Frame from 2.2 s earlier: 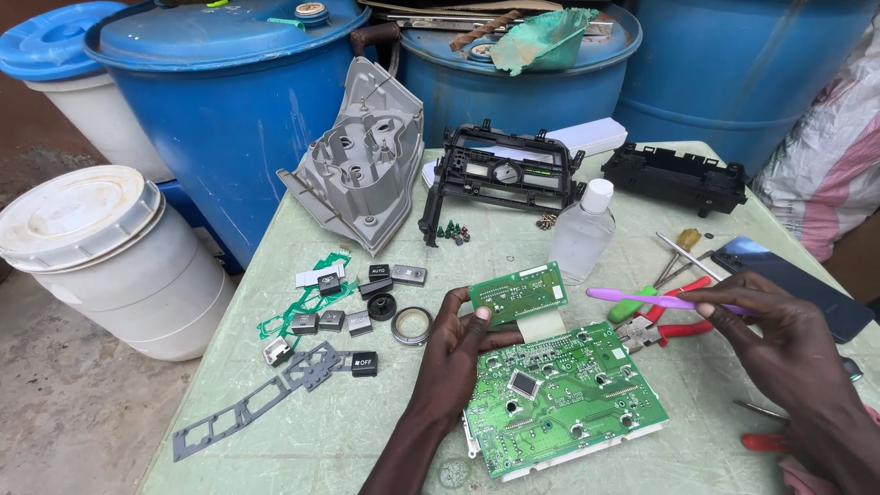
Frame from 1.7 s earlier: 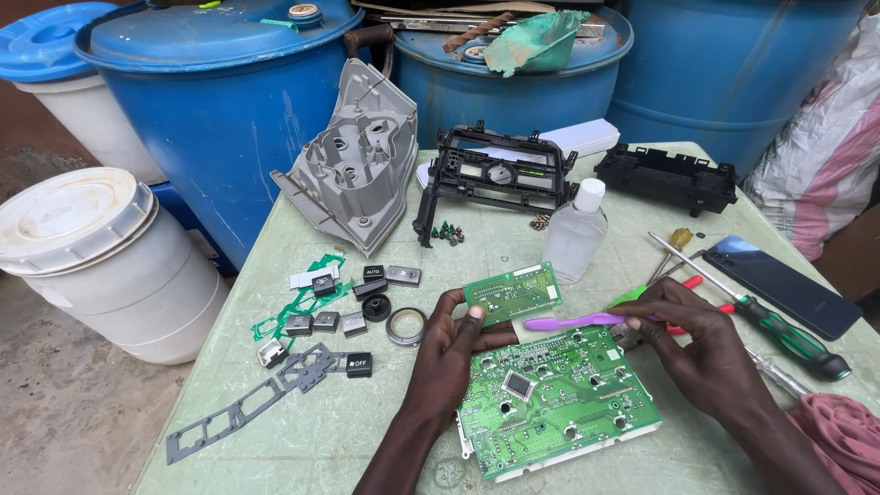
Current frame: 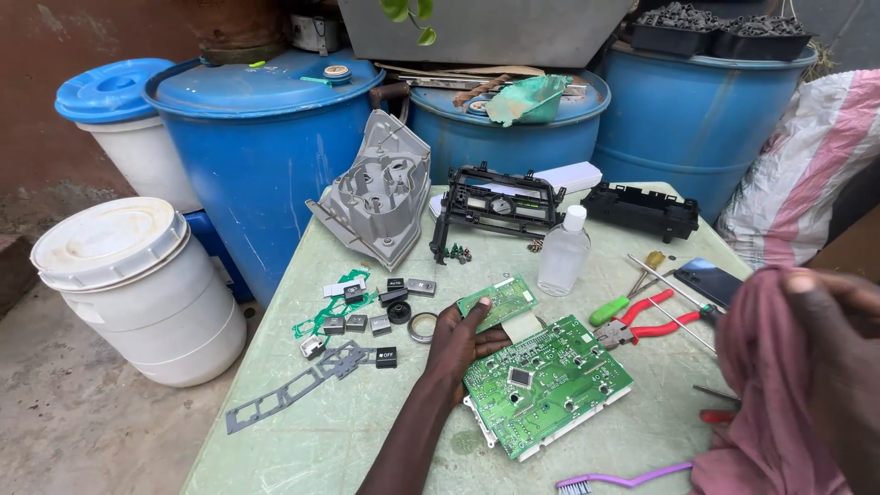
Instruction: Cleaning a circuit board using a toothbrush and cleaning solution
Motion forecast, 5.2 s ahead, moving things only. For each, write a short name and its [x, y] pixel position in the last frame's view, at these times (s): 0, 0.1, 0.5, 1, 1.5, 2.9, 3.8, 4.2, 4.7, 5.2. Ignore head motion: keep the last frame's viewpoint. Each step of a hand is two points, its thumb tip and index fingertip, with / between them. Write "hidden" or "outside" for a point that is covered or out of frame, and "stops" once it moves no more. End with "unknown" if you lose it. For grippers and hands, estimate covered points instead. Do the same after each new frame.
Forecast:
pink cloth: [763, 392] [677, 370] [648, 368] [645, 363] [643, 357] [622, 362] [610, 354] [593, 351] [552, 374] [591, 372]
green circuit boards joined by ribbon cable: [540, 371] [538, 369] [524, 370] [524, 369] [527, 371] [520, 375] [508, 389] [504, 391] [524, 373] [519, 345]
left hand: [489, 298]/[464, 302] [487, 295]/[477, 306] [485, 294]/[483, 305] [486, 296]/[481, 307] [486, 297]/[484, 303] stops
right hand: [785, 319]/[753, 355] [642, 286]/[625, 279] [543, 334]/[523, 319] [546, 331]/[529, 321] [560, 322]/[541, 304] [544, 366]/[520, 347] [539, 372]/[501, 370] [529, 381]/[495, 375] [578, 368]/[550, 334] [508, 405]/[479, 401]

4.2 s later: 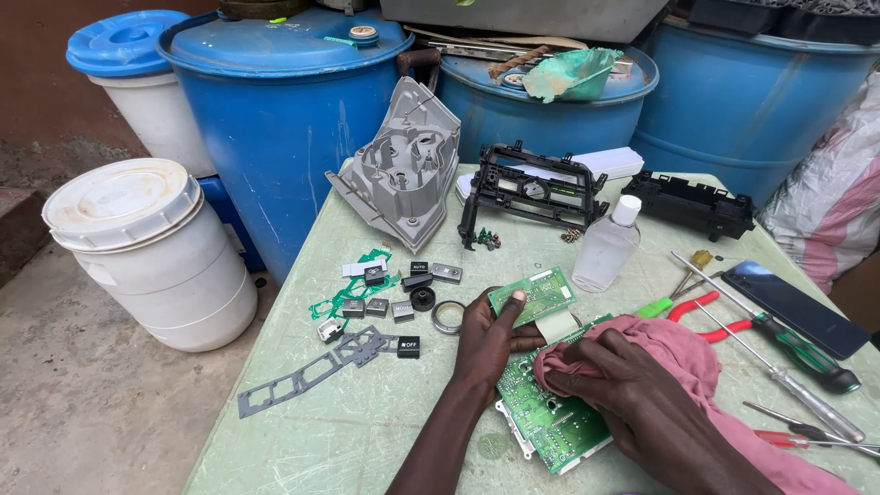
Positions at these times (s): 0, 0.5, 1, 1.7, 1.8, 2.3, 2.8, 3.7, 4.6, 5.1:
pink cloth: [685, 371] [653, 404] [669, 392] [667, 433] [663, 428] [665, 426] [678, 401] [667, 421] [730, 350] outside
green circuit boards joined by ribbon cable: [539, 391] [563, 373] [559, 343] [564, 372] [563, 371] [564, 370] [567, 372] [565, 372] [574, 368] [581, 360]
left hand: [525, 290]/[522, 299] [528, 288]/[522, 291] [525, 289]/[526, 297] [525, 288]/[522, 296] [525, 287]/[523, 296] [525, 288]/[524, 294] [527, 288]/[524, 294] [525, 288]/[525, 292] [524, 282]/[525, 286] [518, 283]/[519, 280]
right hand: [575, 386]/[536, 376] [637, 379]/[606, 337] [546, 409]/[514, 402] [607, 348]/[588, 330] [612, 340]/[590, 320] [616, 334]/[589, 322] [630, 319]/[606, 305] [628, 337]/[581, 326] [747, 277]/[731, 248] [868, 350]/outside

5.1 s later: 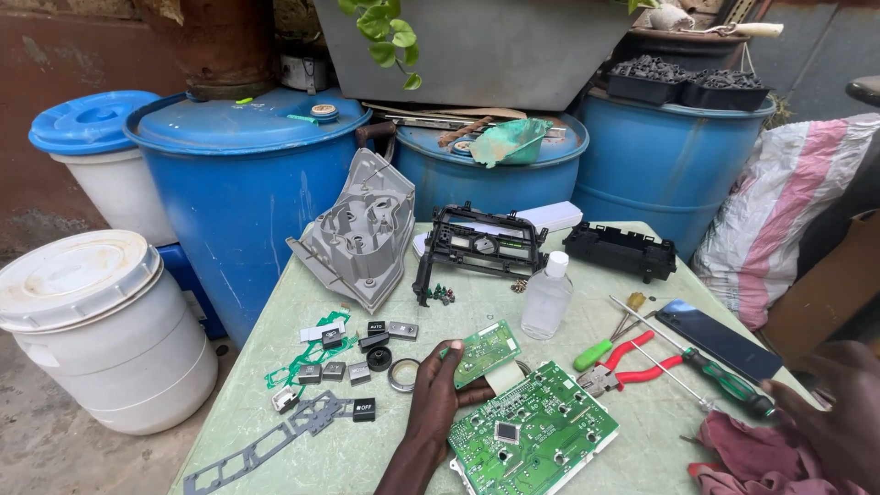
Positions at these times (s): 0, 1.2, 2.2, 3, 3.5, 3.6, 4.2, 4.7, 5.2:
clear bottle with white cap: [546, 298] [574, 302] [562, 368] [556, 366] [545, 366] [545, 366] [568, 362] [573, 360] [569, 354]
left hand: [459, 344]/[463, 340] [446, 340]/[450, 347] [448, 341]/[470, 346] [446, 343]/[461, 350] [442, 341]/[469, 351] [442, 341]/[474, 353] [441, 341]/[480, 358] stops
right hand: [769, 383]/[786, 369] [584, 279]/[590, 226] [519, 345]/[496, 304] [508, 360]/[477, 326] [498, 362]/[467, 328] [498, 363]/[466, 328] [524, 353]/[495, 320] [530, 350]/[502, 317] [526, 345]/[503, 309]

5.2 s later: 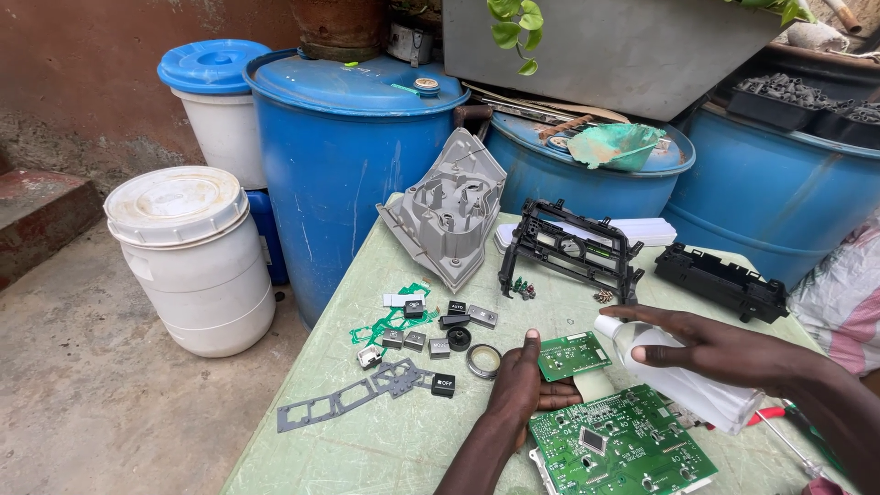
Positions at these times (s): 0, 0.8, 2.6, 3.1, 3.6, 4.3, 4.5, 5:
purple toothbrush: hidden hidden hidden [641, 406] [618, 396] [608, 396] [606, 387] [585, 395]
clear bottle with white cap: [679, 371] [675, 325] [690, 315] stops
left hand: [531, 330]/[564, 356] [530, 330]/[555, 351] [530, 327]/[532, 338] [534, 331]/[552, 348] [534, 334]/[543, 342] stops
right hand: [634, 353]/[605, 311] [676, 314]/[675, 250] unknown

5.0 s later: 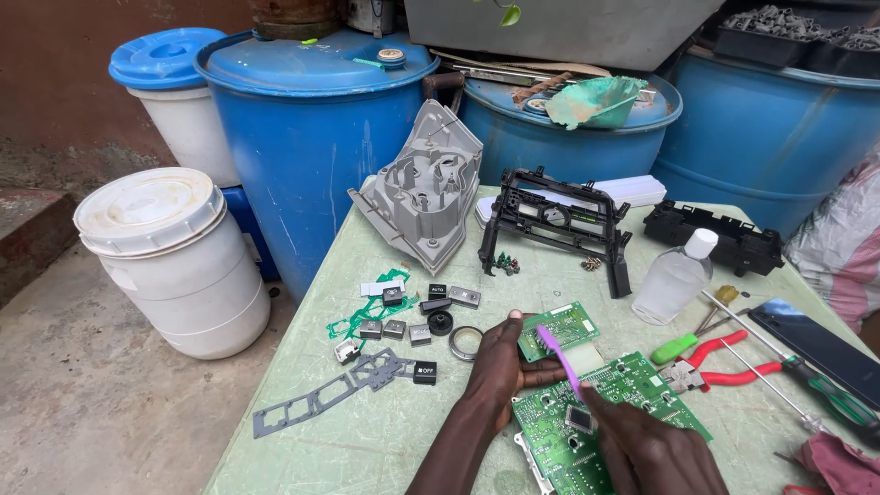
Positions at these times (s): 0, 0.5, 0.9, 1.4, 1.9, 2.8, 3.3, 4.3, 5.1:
purple toothbrush: [568, 370] [550, 367] [554, 379] [559, 360] [585, 349] [569, 340] [556, 354] [601, 381] [620, 376]
left hand: [514, 313]/[529, 313] [510, 310]/[527, 313] [509, 310]/[517, 314] [511, 309]/[520, 312] [512, 309]/[537, 315] [508, 308]/[515, 311] [490, 300]/[508, 311] [520, 314]/[523, 313] [516, 314]/[527, 314]
right hand: [604, 429]/[582, 374] [589, 422]/[571, 369] [596, 440]/[570, 391] [603, 414]/[586, 360] [621, 417]/[600, 366] [594, 410]/[572, 358] [594, 416]/[568, 366] [647, 442]/[620, 383] [659, 443]/[638, 385]

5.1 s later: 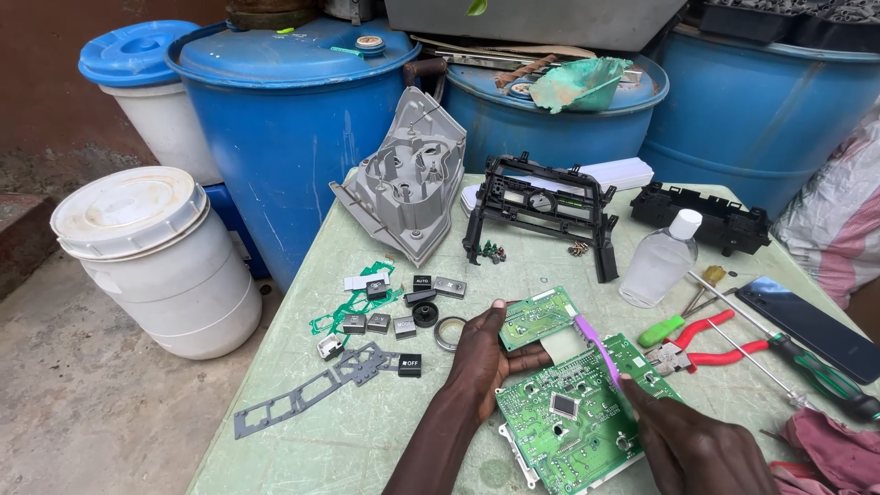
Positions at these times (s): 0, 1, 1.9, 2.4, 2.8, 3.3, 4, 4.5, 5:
purple toothbrush: [608, 360] [578, 347] [593, 342] [575, 358] [578, 339] [545, 352] [575, 330] [585, 317] [563, 363]
right hand: [648, 426]/[625, 368] [618, 414]/[597, 363] [624, 419]/[600, 367] [619, 422]/[597, 368] [609, 399]/[587, 355] [591, 402]/[566, 358] [606, 388]/[583, 344] [615, 375]/[596, 334] [616, 424]/[580, 377]

